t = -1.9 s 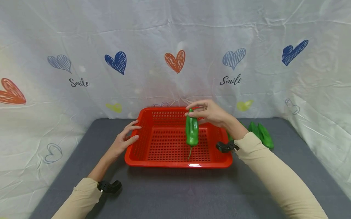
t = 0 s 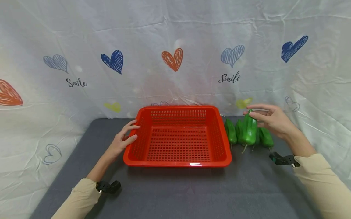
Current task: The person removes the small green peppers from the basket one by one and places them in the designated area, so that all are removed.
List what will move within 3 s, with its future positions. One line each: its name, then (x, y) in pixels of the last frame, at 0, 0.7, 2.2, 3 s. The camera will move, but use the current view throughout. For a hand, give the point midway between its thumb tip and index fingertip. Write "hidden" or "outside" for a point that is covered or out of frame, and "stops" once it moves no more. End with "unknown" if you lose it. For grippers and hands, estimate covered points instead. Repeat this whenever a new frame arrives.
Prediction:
small green pepper: (250, 130) (263, 132) (282, 133) (277, 136)
right hand: (247, 112) (261, 116) (276, 118) (271, 122)

